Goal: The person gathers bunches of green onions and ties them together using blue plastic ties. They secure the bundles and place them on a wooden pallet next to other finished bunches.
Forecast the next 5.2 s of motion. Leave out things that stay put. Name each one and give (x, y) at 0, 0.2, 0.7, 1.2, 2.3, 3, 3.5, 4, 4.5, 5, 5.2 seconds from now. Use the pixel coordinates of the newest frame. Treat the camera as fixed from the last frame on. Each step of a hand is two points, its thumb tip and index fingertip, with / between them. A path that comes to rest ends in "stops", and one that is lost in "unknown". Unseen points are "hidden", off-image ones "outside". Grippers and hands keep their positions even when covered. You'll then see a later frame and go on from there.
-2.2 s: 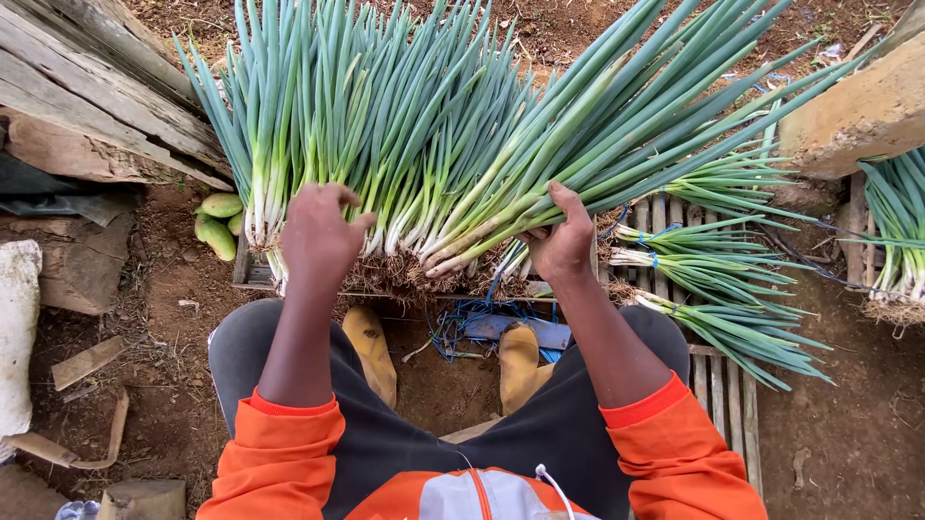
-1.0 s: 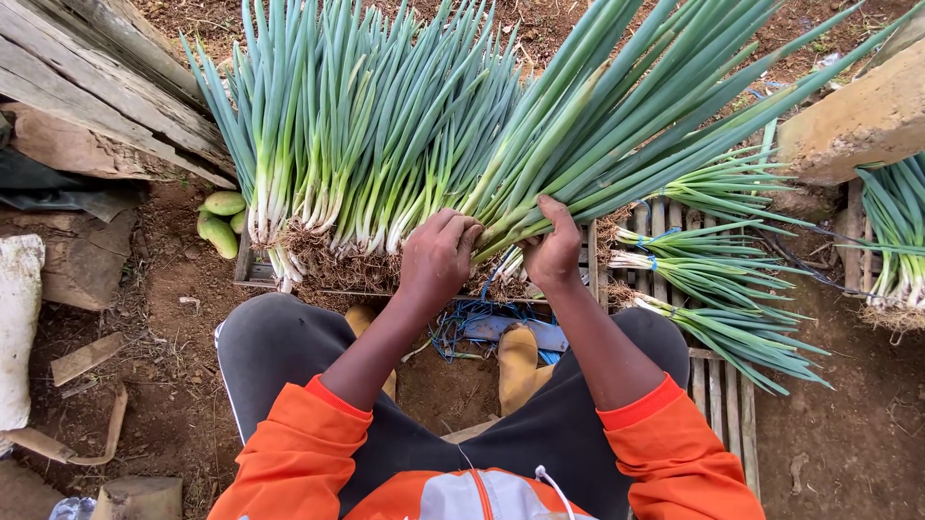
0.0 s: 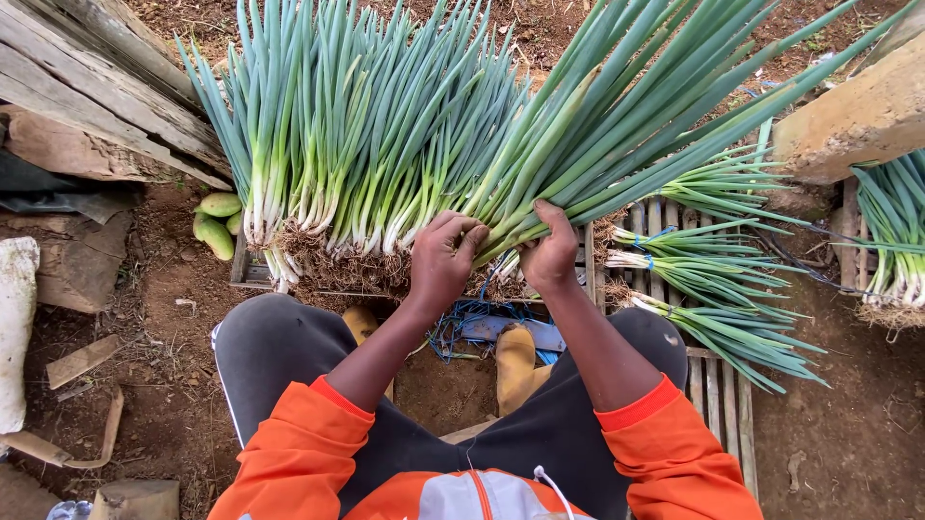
bunch of green onions: (600, 142) (596, 137) (579, 138) (619, 147) (606, 148) (594, 146) (534, 125) (499, 114) (445, 126) (406, 128) (392, 133)
blue plastic tie: (491, 276) (492, 276) (492, 281) (508, 276) (507, 287) (513, 276) (574, 184) (568, 208) (538, 212) (529, 222) (540, 226)
left hand: (485, 228)/(484, 233) (482, 228)/(482, 232) (486, 229)/(484, 236) (446, 225)/(429, 229) (485, 257)/(484, 249) (504, 270)/(483, 209) (484, 234)/(492, 217) (491, 231)/(457, 189) (469, 202)/(458, 207) (468, 212)/(458, 194) (476, 209)/(461, 193)
right hand: (537, 206)/(534, 202) (535, 205)/(535, 198) (530, 203)/(536, 191) (587, 179)/(571, 180) (569, 183)/(556, 189) (555, 173)/(540, 196) (511, 197)/(532, 156) (493, 208)/(514, 173) (467, 236)/(474, 186) (468, 220)/(471, 214) (469, 218)/(468, 218)

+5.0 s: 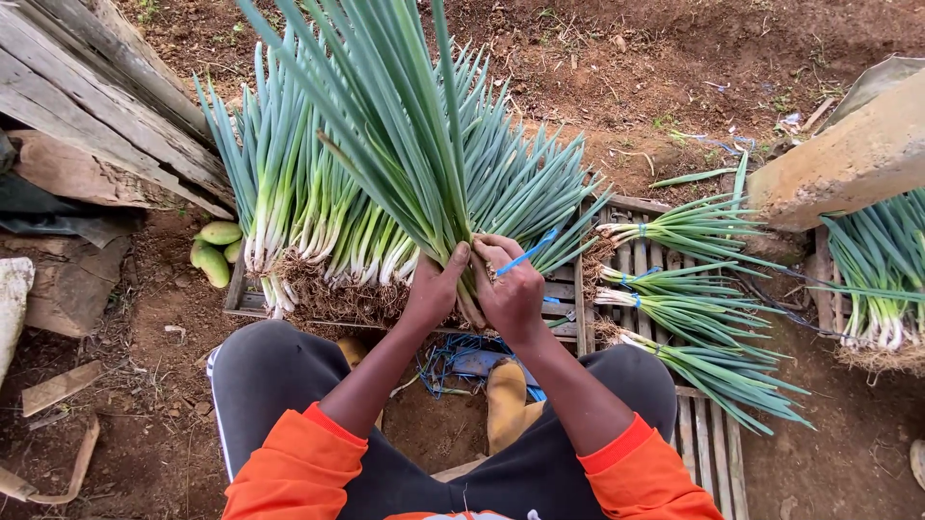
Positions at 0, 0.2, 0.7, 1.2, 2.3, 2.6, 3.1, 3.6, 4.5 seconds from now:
bunch of green onions: (412, 166) (399, 171) (366, 174) (373, 171) (450, 191) (447, 183) (457, 187) (457, 187) (447, 181)
blue plastic tie: (525, 256) (535, 261) (554, 259) (523, 241) hidden hidden hidden hidden hidden
left hand: (467, 245)/(457, 229) (475, 243)/(460, 227) (442, 217)/(429, 213) (440, 246)/(436, 221) (487, 288)/(500, 278) (483, 291)/(480, 268) (491, 272)/(461, 290) (488, 286)/(476, 258) (483, 256)/(470, 253)
right hand: (467, 253)/(470, 247) (468, 251)/(467, 250) (488, 255)/(484, 256) (452, 284)/(453, 271) (480, 292)/(469, 289) (478, 277)/(472, 287) (479, 275)/(473, 271) (486, 271)/(478, 268) (491, 262)/(490, 263)

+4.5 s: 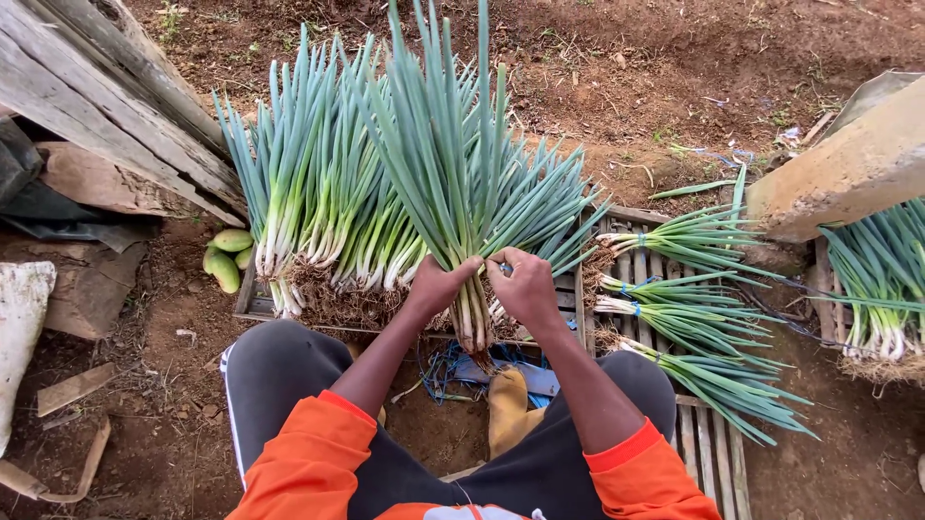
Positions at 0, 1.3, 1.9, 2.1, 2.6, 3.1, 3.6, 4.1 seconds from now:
bunch of green onions: (448, 188) (367, 213) (351, 204) (345, 186) (342, 168) (334, 149) (329, 177) (338, 169)
blue plastic tie: hidden (457, 250) (435, 238) (431, 229) (423, 191) hidden hidden hidden
left hand: (482, 259)/(471, 257) (448, 240)/(468, 245) (429, 214)/(446, 231) (433, 202)/(438, 215) (410, 178)/(435, 181) (420, 154)/(435, 159) (421, 163)/(417, 165) (423, 177)/(435, 171)
right hand: (490, 265)/(489, 267) (452, 261)/(454, 260) (429, 253)/(431, 252) (426, 245)/(426, 240) (423, 223)/(414, 211) (424, 215)/(416, 198) (428, 222)/(419, 211) (415, 225)/(406, 217)

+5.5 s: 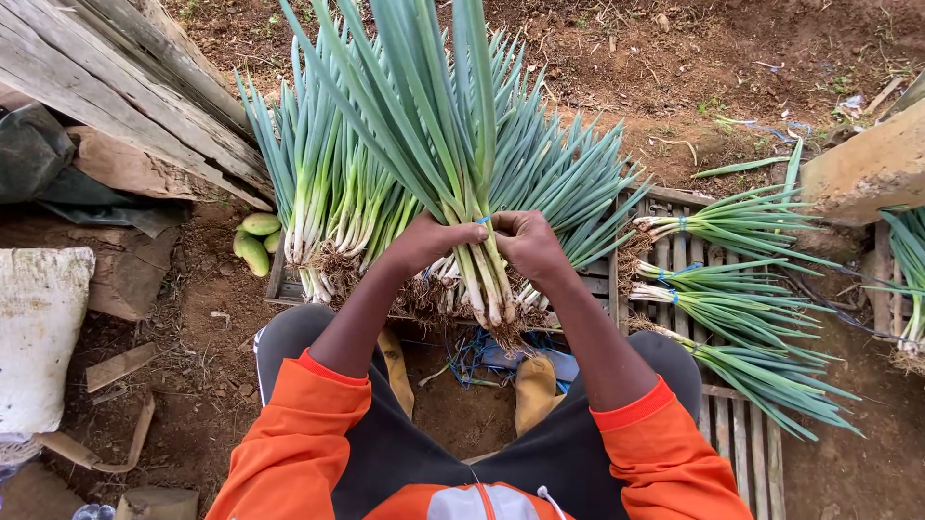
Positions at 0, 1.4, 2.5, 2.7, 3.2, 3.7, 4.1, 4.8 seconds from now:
bunch of green onions: (445, 159) (469, 186) (471, 177) (472, 177) (488, 181) stops
left hand: (491, 234)/(484, 215) (483, 224)/(440, 224) (491, 243)/(484, 231) (487, 229)/(484, 233) (472, 227)/(475, 206) (481, 221)/(480, 201) (484, 236)/(467, 191) (480, 239)/(478, 241)
right hand: (477, 237)/(477, 239) (491, 238)/(488, 240) (482, 220)/(482, 219) (484, 216)/(484, 215) (485, 221)/(482, 221) (470, 236)/(467, 236) (475, 236)/(470, 240) (488, 228)/(482, 231)

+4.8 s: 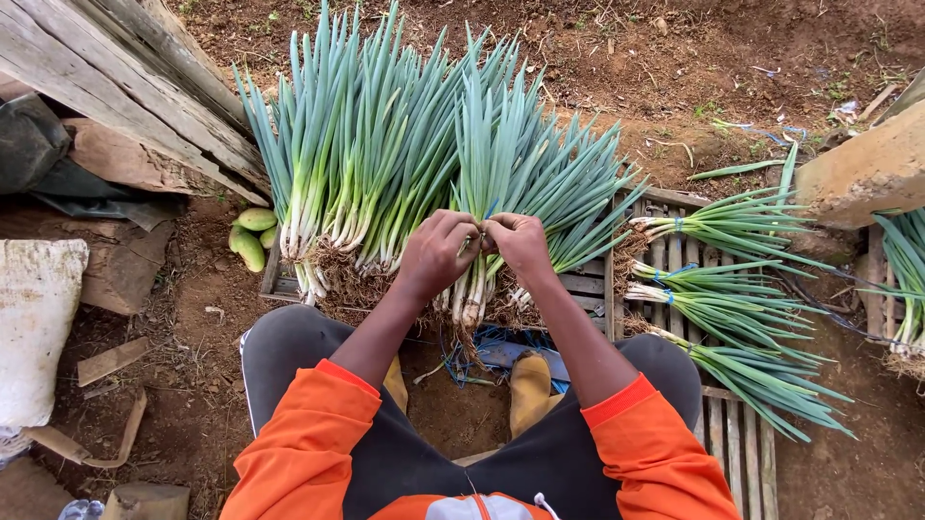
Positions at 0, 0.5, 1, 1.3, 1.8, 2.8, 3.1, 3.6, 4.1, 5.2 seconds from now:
blue plastic tie: (486, 221) (483, 236) (477, 229) (480, 228) (482, 230) (474, 235) (474, 238) (475, 235) (475, 234) (483, 237)
left hand: (477, 235)/(475, 237) (476, 239)/(473, 234) (471, 220)/(465, 222) (477, 221)/(471, 224) (468, 218)/(464, 223) (467, 233)/(463, 233) (471, 232)/(464, 231) (466, 233)/(465, 238) (463, 231)/(464, 236) (473, 230)/(474, 233)
right hand: (485, 225)/(478, 228) (487, 234)/(488, 212) (485, 235)/(484, 227) (485, 231)/(485, 234) (502, 229)/(498, 235) (500, 236)/(501, 241) (497, 238)/(498, 243) (500, 238)/(503, 241) (503, 255)/(488, 235) (499, 230)/(494, 223)

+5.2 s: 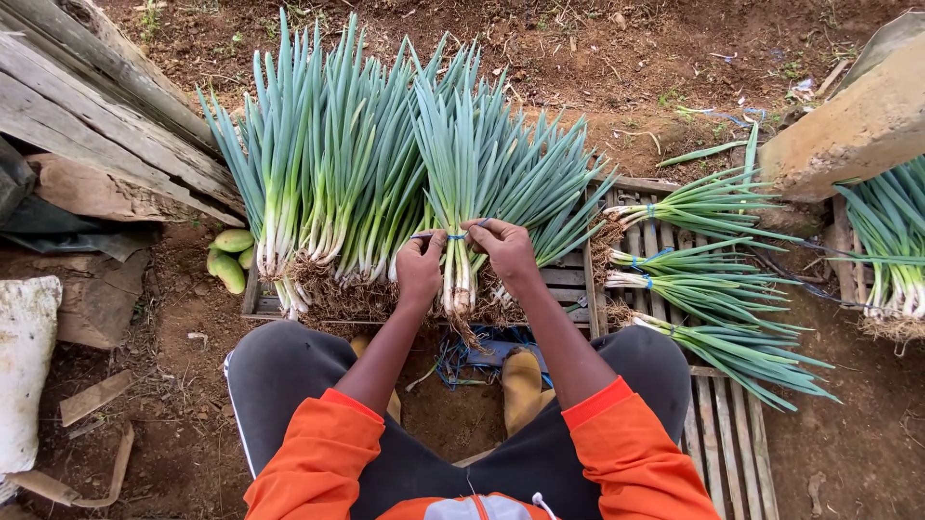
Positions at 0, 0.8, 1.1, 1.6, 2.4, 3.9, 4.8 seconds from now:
left hand: (446, 231)/(447, 234) (450, 233)/(450, 237) (448, 236)/(447, 241) (443, 229)/(445, 235) (449, 231)/(447, 236) (447, 235)/(449, 237) (462, 246)/(457, 247)
right hand: (470, 229)/(465, 223) (474, 249)/(472, 252) (477, 255)/(474, 261) (463, 233)/(465, 232) (459, 235)/(457, 227) (464, 236)/(462, 235) (466, 235)/(465, 232)

